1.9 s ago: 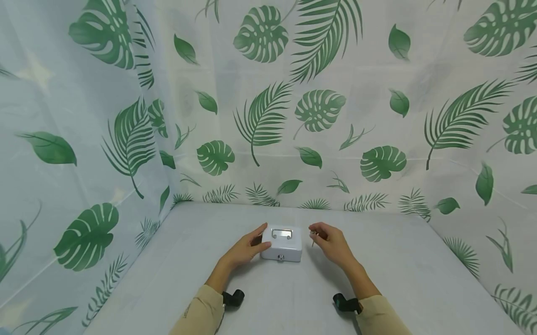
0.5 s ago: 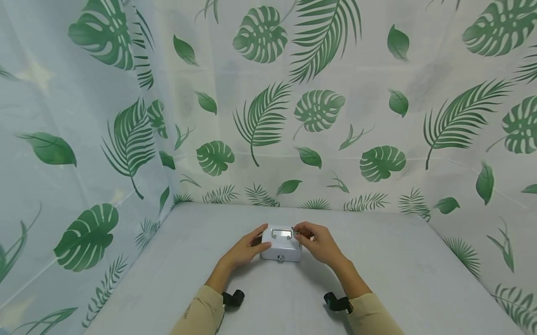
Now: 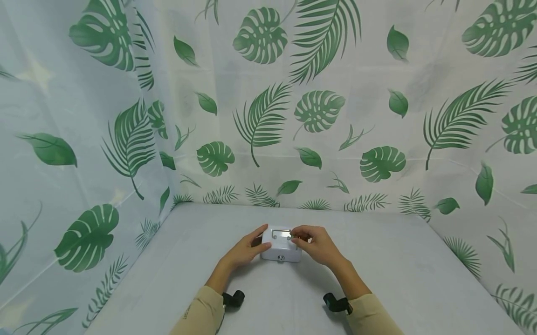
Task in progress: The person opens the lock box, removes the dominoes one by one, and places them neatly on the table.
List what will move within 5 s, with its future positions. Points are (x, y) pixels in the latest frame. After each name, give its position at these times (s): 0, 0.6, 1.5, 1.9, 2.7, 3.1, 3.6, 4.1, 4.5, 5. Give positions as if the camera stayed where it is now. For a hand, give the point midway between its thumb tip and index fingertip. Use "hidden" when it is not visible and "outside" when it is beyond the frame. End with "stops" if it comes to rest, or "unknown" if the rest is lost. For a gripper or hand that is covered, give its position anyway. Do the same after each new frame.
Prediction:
small silver keys on a ring: (292, 239) (289, 243) (284, 252) (284, 255) (283, 262) stops
right hand: (299, 237) (297, 243) (293, 254) (293, 256) (293, 262) (293, 266) stops

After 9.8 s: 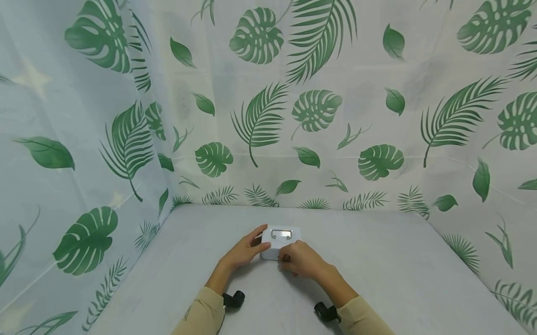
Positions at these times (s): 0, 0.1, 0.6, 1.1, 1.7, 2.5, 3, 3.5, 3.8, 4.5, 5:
right hand: (289, 264) (289, 264) (290, 267) (290, 267) (290, 267) (289, 267) (289, 262) (291, 246) (294, 238) (299, 244) (302, 247)

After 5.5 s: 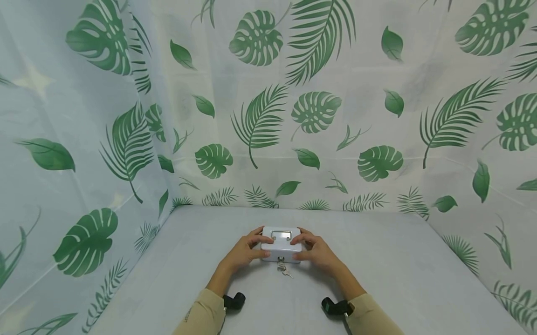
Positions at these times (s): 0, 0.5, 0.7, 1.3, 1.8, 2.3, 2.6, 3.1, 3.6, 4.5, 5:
left hand: (281, 248) (280, 247) (279, 243) (274, 238) (274, 237) (275, 227) (275, 223) (275, 219) (274, 216) (273, 210) (276, 211)
right hand: (301, 250) (301, 248) (300, 243) (300, 236) (302, 236) (302, 227) (302, 224) (303, 220) (302, 217) (302, 209) (303, 207)

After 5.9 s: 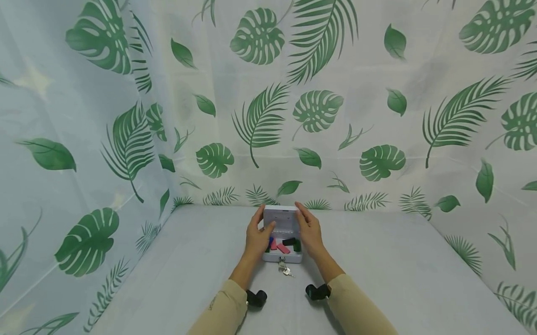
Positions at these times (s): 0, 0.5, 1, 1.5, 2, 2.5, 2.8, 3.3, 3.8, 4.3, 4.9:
left hand: (278, 213) (278, 212) (276, 211) (270, 214) (275, 231) (278, 237) stops
right hand: (305, 206) (305, 205) (306, 207) (311, 207) (312, 210) (310, 214) (302, 220) (298, 227) (297, 236) (296, 241) (296, 243)

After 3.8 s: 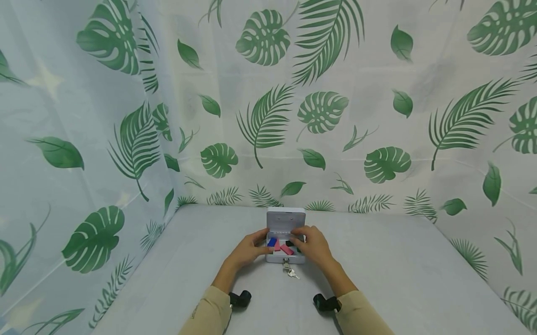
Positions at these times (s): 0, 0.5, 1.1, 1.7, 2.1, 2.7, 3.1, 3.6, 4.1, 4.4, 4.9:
right hand: (300, 237) (299, 242) (299, 244) (297, 247) (298, 245) (298, 249) (298, 248) (298, 245) (300, 243) stops

